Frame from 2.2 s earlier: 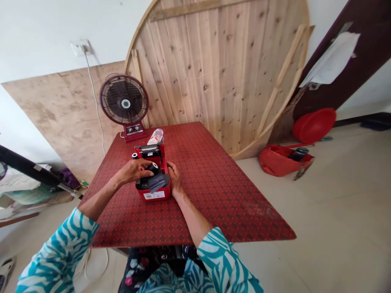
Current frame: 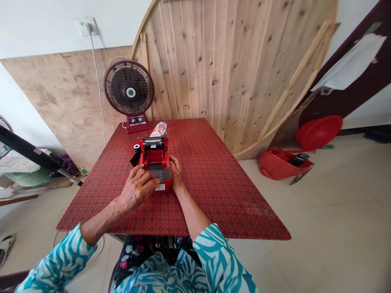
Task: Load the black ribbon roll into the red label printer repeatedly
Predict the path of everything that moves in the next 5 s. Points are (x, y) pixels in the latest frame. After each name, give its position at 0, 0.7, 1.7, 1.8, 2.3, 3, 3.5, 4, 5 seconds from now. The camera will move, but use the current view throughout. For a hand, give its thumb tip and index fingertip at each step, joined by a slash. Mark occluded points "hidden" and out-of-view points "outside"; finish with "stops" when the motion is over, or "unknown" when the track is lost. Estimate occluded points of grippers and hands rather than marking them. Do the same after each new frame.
left hand: (157, 184)/(161, 183) (152, 194)/(160, 185) (145, 168)/(143, 156) (145, 168)/(143, 156) (141, 173)/(144, 162) (141, 174)/(143, 162) (142, 175)/(145, 162) (150, 166)/(154, 155) (155, 166)/(159, 167)
right hand: (171, 161)/(168, 156) (174, 144)/(167, 146) (168, 166)/(166, 157) (168, 166)/(166, 157) (172, 164)/(170, 155) (175, 165)/(171, 160) (174, 166)/(170, 161) stops

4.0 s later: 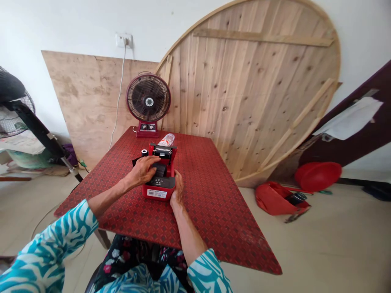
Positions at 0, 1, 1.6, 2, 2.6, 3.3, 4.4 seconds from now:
black ribbon roll: (160, 169) (159, 168) (160, 168) (159, 161) (132, 149) (138, 179) (123, 182)
left hand: (156, 170)/(162, 161) (159, 172)/(163, 173) (159, 171)/(165, 167) (160, 168)/(163, 162) (138, 147)/(139, 141) (137, 179)/(141, 168) (127, 183)/(125, 177)

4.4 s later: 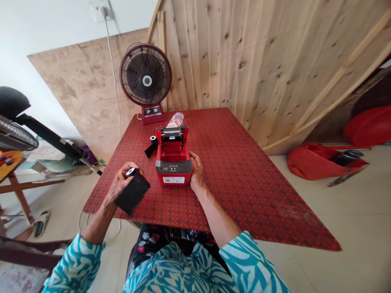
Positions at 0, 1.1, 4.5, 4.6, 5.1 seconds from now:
black ribbon roll: (134, 177) (140, 145) hidden hidden (137, 149)
left hand: (138, 178)/(136, 171) (142, 146)/(139, 144) unknown

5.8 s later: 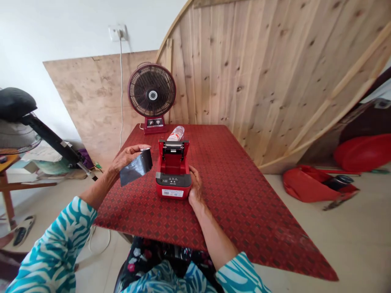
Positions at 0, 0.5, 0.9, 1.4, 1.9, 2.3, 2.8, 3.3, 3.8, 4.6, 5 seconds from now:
black ribbon roll: (145, 158) (173, 166) (172, 166) (177, 171) (175, 171) (172, 171) (170, 172) hidden hidden hidden hidden
left hand: (144, 154)/(149, 148) (177, 170)/(178, 165) (175, 172)/(179, 165) (175, 184)/(176, 174) (177, 186)/(178, 186) (171, 189)/(178, 189) (169, 192)/(175, 192) (159, 177)/(160, 167) (163, 171)/(160, 160) (159, 177)/(160, 161) (159, 177)/(159, 162)
right hand: (189, 172)/(187, 167) (190, 172)/(186, 166) (189, 172)/(186, 166) (190, 172)/(186, 166) (190, 172)/(186, 166) (191, 168)/(189, 164) (195, 148)/(188, 149) (188, 168)/(188, 164) (187, 169)/(188, 161) (191, 171)/(189, 168) (191, 171)/(190, 168)

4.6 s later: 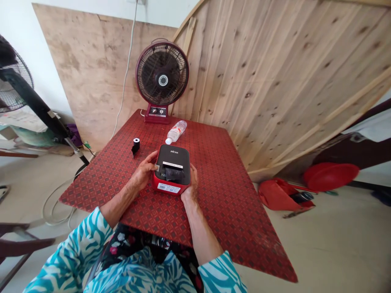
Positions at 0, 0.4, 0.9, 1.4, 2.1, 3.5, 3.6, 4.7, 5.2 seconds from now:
black ribbon roll: hidden hidden hidden hidden (171, 162) (173, 160) (174, 161) (152, 142) (152, 142)
left hand: (157, 169)/(160, 153) (156, 169)/(158, 153) (158, 169)/(159, 153) (157, 168)/(159, 153) (157, 168)/(160, 153) (171, 164)/(175, 159) (170, 164)/(175, 158) (139, 130)/(139, 127) (138, 144)/(135, 141)

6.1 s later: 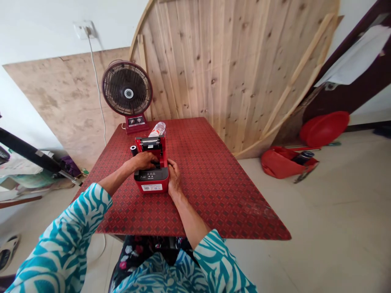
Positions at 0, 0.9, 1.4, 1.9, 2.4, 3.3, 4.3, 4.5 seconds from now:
left hand: (154, 167)/(159, 167) (153, 169)/(154, 167) (155, 164)/(155, 167) (153, 183)/(157, 183) (150, 187)/(159, 182) (143, 166)/(142, 157) (140, 174)/(143, 158) (140, 175)/(143, 158)
right hand: (169, 165)/(166, 160) (170, 165)/(167, 161) (170, 166)/(167, 161) (170, 166)/(167, 161) (167, 141)/(165, 139) (166, 162)/(167, 155) unknown

